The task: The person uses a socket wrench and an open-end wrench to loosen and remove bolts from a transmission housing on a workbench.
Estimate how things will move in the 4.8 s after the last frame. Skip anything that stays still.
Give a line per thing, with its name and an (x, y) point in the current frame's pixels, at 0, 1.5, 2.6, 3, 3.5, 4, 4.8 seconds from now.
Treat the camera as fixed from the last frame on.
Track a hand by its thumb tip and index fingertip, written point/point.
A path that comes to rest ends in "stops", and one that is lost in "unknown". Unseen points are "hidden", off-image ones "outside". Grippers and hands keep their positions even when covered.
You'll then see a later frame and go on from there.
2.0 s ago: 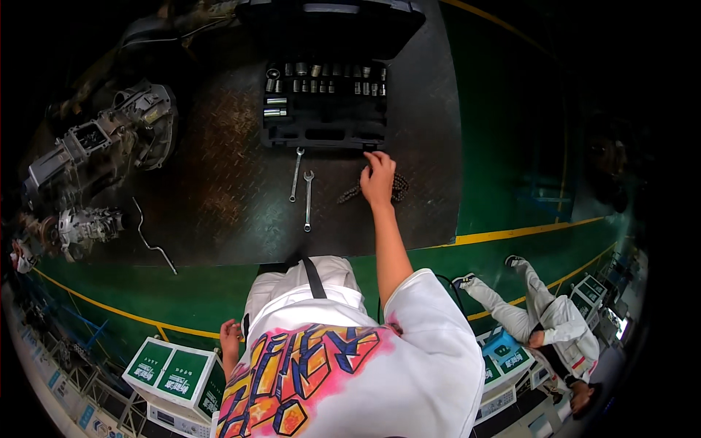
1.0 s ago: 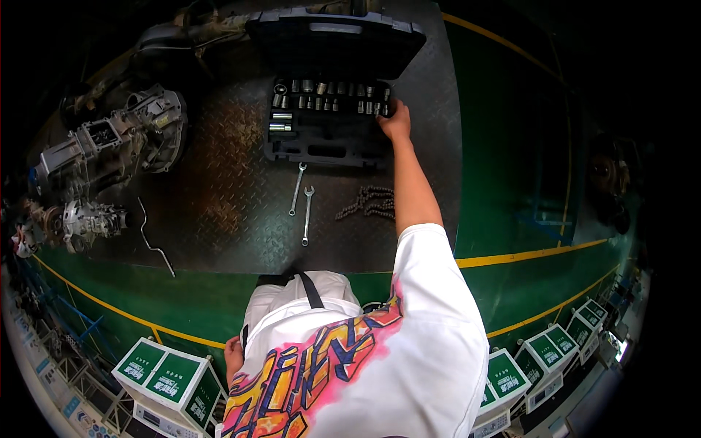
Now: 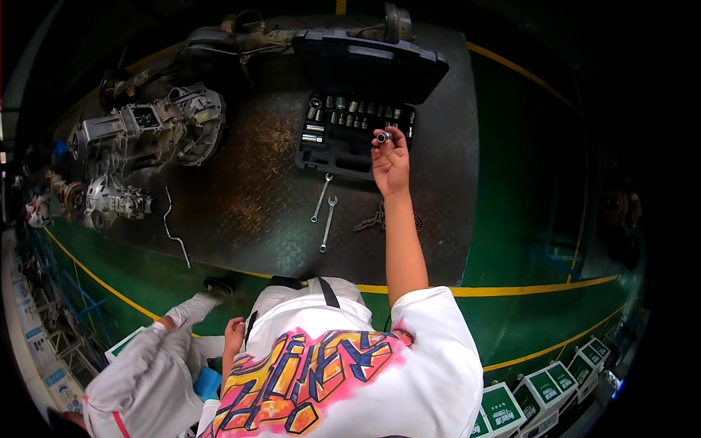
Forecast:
small chrome socket: (382, 137) (148, 129) (159, 123) hidden hidden hidden hidden
chrome crank-shaped speed wrench: (169, 234) (169, 234) (173, 237) (156, 238) (112, 206) (90, 186) (77, 141)
left hand: (241, 321)/(242, 316) (248, 309)/(251, 307) (206, 246)/(213, 253) (187, 244)/(199, 256) (184, 258)/(192, 256) (185, 227)/(192, 222) (143, 212)/(148, 210)
right hand: (388, 137)/(390, 125) (137, 145)/(129, 139) (139, 145)/(132, 138) (172, 182)/(173, 166) (149, 239)/(156, 251) (125, 192)/(136, 206) (108, 132)/(119, 146)

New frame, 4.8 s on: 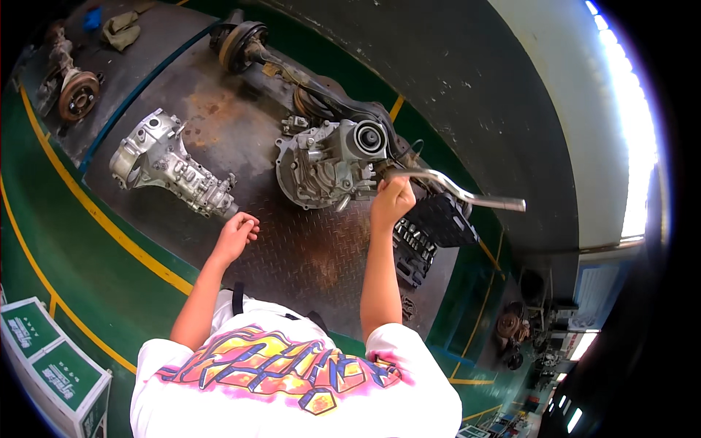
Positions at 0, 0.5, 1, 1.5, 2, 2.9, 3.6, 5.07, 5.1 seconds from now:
small chrome socket: hidden (292, 238) (285, 239) (319, 252) (297, 245) (324, 318) (307, 303) (277, 331) (277, 331)
chrome crank-shaped speed wrench: (433, 175) (417, 242) (426, 288) (444, 283) (417, 320) hidden (408, 412) (397, 398) (398, 397)
left hand: (251, 218)/(256, 220) (275, 248)/(270, 235) (279, 239)/(283, 232) (315, 257)/(320, 246) (298, 249)/(308, 231) (324, 319)/(327, 307) (297, 294)/(310, 289) (278, 330)/(294, 300) (276, 326)/(299, 295)
right hand: (402, 171)/(385, 183) (403, 244)/(389, 260) (412, 305)/(398, 315) (442, 269)/(413, 284) (435, 288)/(393, 300) unknown

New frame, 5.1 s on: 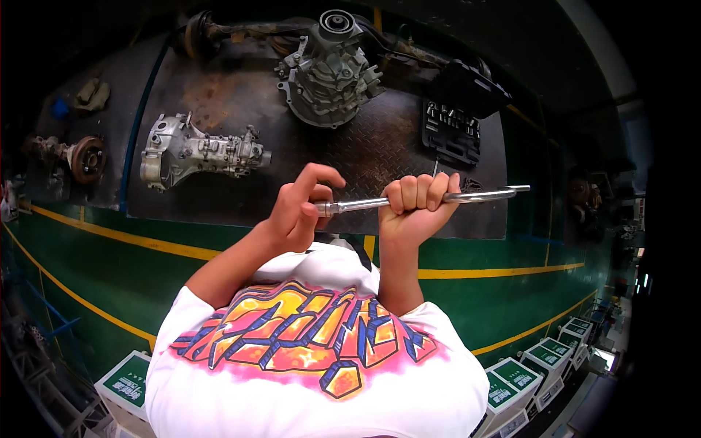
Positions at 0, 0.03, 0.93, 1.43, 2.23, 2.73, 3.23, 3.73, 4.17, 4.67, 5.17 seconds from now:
small chrome socket: (323, 209) (322, 206) (406, 134) (428, 115) (299, 115) hidden hidden hidden hidden hidden (318, 78)
chrome crank-shaped speed wrench: (462, 198) (461, 196) (482, 286) (390, 155) (268, 39) (327, 16) (318, 23) (327, 27) (324, 25) (355, 52) (238, 92)
large gray transmission housing: (329, 74) (329, 74) (329, 74) (329, 74) (326, 80) (324, 85) (339, 88) (337, 108) (341, 108) (371, 115) (357, 109)
left hand: (322, 204)/(335, 180) (316, 197)/(336, 173) (336, 183)/(374, 159) (285, 204)/(283, 190) (293, 36)/(291, 26) (323, 13)/(327, 9) (318, 24)/(328, 24) (330, 29)/(338, 44) (329, 26)/(336, 41) (362, 52)/(367, 62) (236, 77)/(254, 86)
right hand: (460, 174)/(433, 204) (458, 173)/(432, 203) (499, 240)/(449, 264) (387, 184)/(389, 199) (374, 90)/(380, 83) (365, 70)/(370, 80) (376, 117)/(375, 132) (357, 160)/(348, 170) (370, 149)/(363, 162) (404, 123)/(404, 136) (411, 146)/(411, 148)

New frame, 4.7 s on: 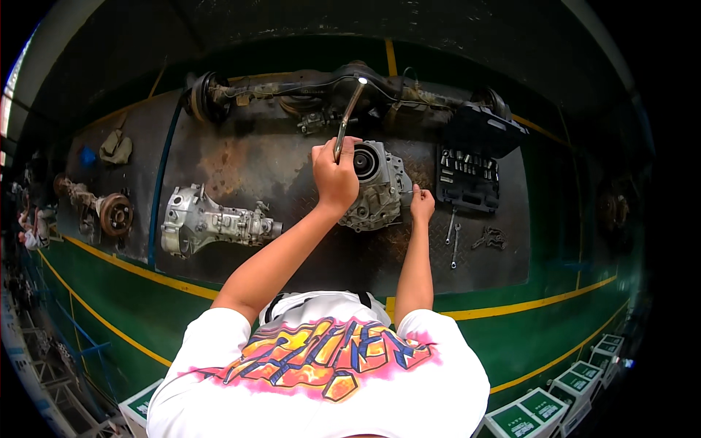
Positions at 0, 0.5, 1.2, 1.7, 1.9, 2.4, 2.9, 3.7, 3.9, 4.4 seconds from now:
small chrome socket: hidden (304, 172) (209, 291) (191, 274) (183, 277) (185, 263) (182, 255) hidden hidden hidden
chrome crank-shaped speed wrench: (342, 134) (228, 197) (180, 264) (179, 249) (162, 254) (139, 283) (163, 252) (197, 222) stops
large gray transmission housing: (372, 188) (354, 187) stops
left hand: (349, 135)/(357, 141) (224, 183)/(243, 189) (182, 258)/(190, 269) (180, 243)/(190, 256) (164, 248)/(174, 258) (119, 269)/(131, 278) (163, 245)/(171, 262) (210, 221)/(211, 231) stops
right hand: (415, 180)/(416, 192) (423, 204)/(424, 204) (255, 266)/(253, 259) (252, 231)/(258, 229) (250, 230)/(257, 226) (240, 225)/(252, 228) (245, 216)/(253, 220) (187, 195)/(196, 211) (192, 198)/(198, 215) (194, 193)/(201, 211)

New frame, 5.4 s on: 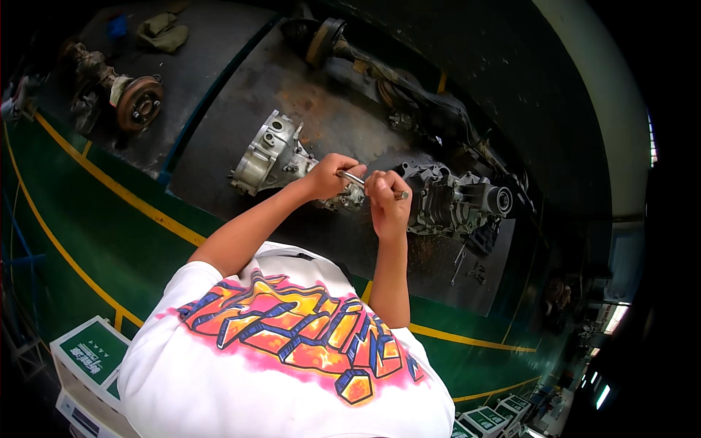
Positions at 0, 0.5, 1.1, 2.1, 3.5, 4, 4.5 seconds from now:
chrome crank-shaped speed wrench: (357, 181) (384, 158) (380, 158) (390, 160) (388, 168) (404, 176) (391, 189)
left hand: (364, 170)/(349, 176) (390, 192)/(386, 188) (393, 160)/(397, 131) (421, 146)/(390, 161) (437, 185)/(410, 191) (419, 163)/(400, 173) (421, 216)/(404, 216)
right hand: (382, 175)/(386, 194) (378, 134)/(382, 155) (381, 146)/(369, 156) (375, 154)/(375, 168) (370, 151)/(364, 163) (394, 167)/(385, 164) (371, 165)/(374, 167)

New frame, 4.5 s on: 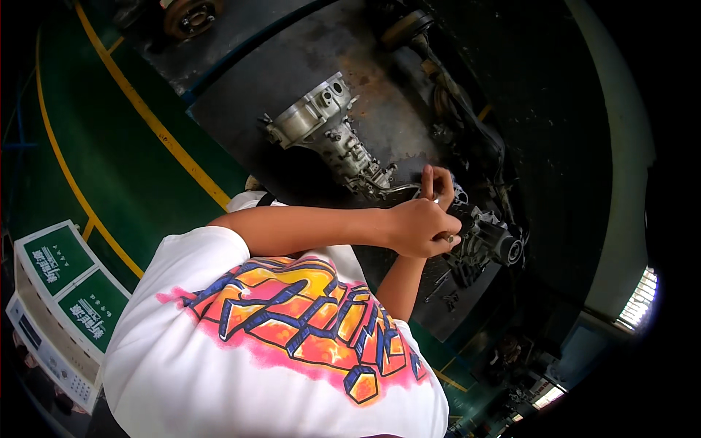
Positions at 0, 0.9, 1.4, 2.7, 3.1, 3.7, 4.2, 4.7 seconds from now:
chrome crank-shaped speed wrench: (432, 198) (403, 198) (394, 215) (403, 200) (426, 183) (415, 175) (377, 185) (401, 195)
left hand: (453, 236)/(437, 229) (461, 246)/(443, 241) (452, 260)/(438, 255) (469, 225)/(451, 223) (461, 239)/(443, 235) (462, 222)/(447, 218) (468, 224)/(448, 224) (457, 221)/(436, 217)
right hand: (419, 166)/(419, 169) (380, 182)/(378, 172) (379, 187)/(377, 175) (432, 196)/(430, 188) (421, 153)/(414, 147) (408, 147)/(397, 164) (384, 194)/(372, 211) (433, 197)/(431, 192)

